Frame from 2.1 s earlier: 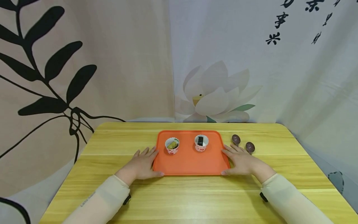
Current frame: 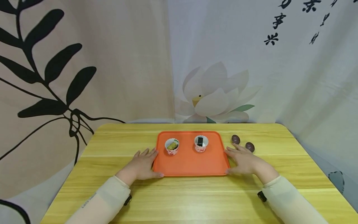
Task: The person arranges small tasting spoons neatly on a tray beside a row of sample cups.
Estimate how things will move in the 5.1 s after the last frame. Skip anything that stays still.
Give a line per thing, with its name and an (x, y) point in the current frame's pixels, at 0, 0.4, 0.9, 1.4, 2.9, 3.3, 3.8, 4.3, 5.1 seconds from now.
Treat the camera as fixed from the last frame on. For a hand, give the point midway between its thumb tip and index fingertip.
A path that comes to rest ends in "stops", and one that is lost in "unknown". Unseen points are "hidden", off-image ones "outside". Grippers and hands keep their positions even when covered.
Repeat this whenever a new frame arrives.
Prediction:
brown plastic spoon: (250, 149) (250, 149) (250, 149) (250, 149) (250, 149) (250, 149) (248, 156) stops
right hand: (221, 160) (226, 159) (232, 158) (236, 157) (247, 156) (247, 157) stops

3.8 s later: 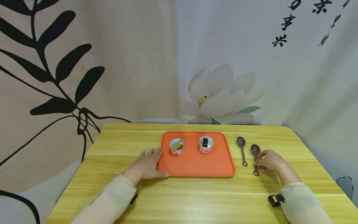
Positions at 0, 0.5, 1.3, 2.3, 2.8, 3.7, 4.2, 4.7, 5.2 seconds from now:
brown plastic spoon: (256, 158) (256, 159) (257, 160) (258, 153) (258, 151) (252, 150) (245, 149) (239, 149) (232, 149)
right hand: (253, 160) (252, 162) (253, 161) (255, 155) (254, 153) (245, 151) (239, 150) (232, 149) (226, 149)

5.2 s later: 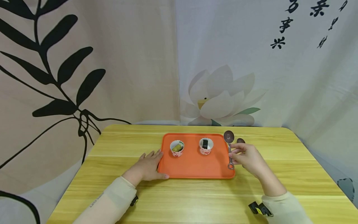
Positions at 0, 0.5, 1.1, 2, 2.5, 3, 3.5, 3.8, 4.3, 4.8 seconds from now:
brown plastic spoon: (230, 149) (223, 148) (212, 150) (201, 153) (199, 154) (196, 154) (192, 155) stops
right hand: (226, 150) (219, 150) (208, 152) (198, 155) (195, 155) (192, 156) (189, 156) (188, 157) (186, 159) (186, 159)

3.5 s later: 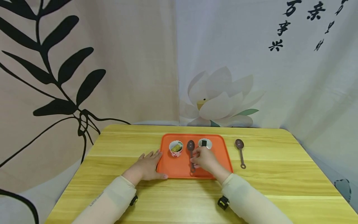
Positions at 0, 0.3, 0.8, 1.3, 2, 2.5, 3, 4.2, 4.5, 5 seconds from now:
right hand: (188, 157) (187, 157) (185, 160) (185, 160) (186, 159) (186, 159) (186, 159) (191, 155) (194, 155) (199, 153)

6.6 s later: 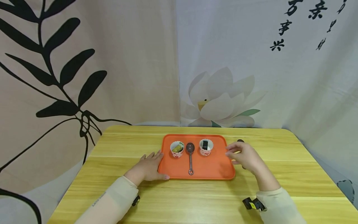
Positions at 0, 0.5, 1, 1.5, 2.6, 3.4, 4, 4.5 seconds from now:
brown plastic spoon: (241, 142) (241, 142) (241, 142) (241, 142) (241, 142) (241, 155) stops
right hand: (222, 152) (228, 150) (233, 150) (238, 149) (241, 153) (239, 153) stops

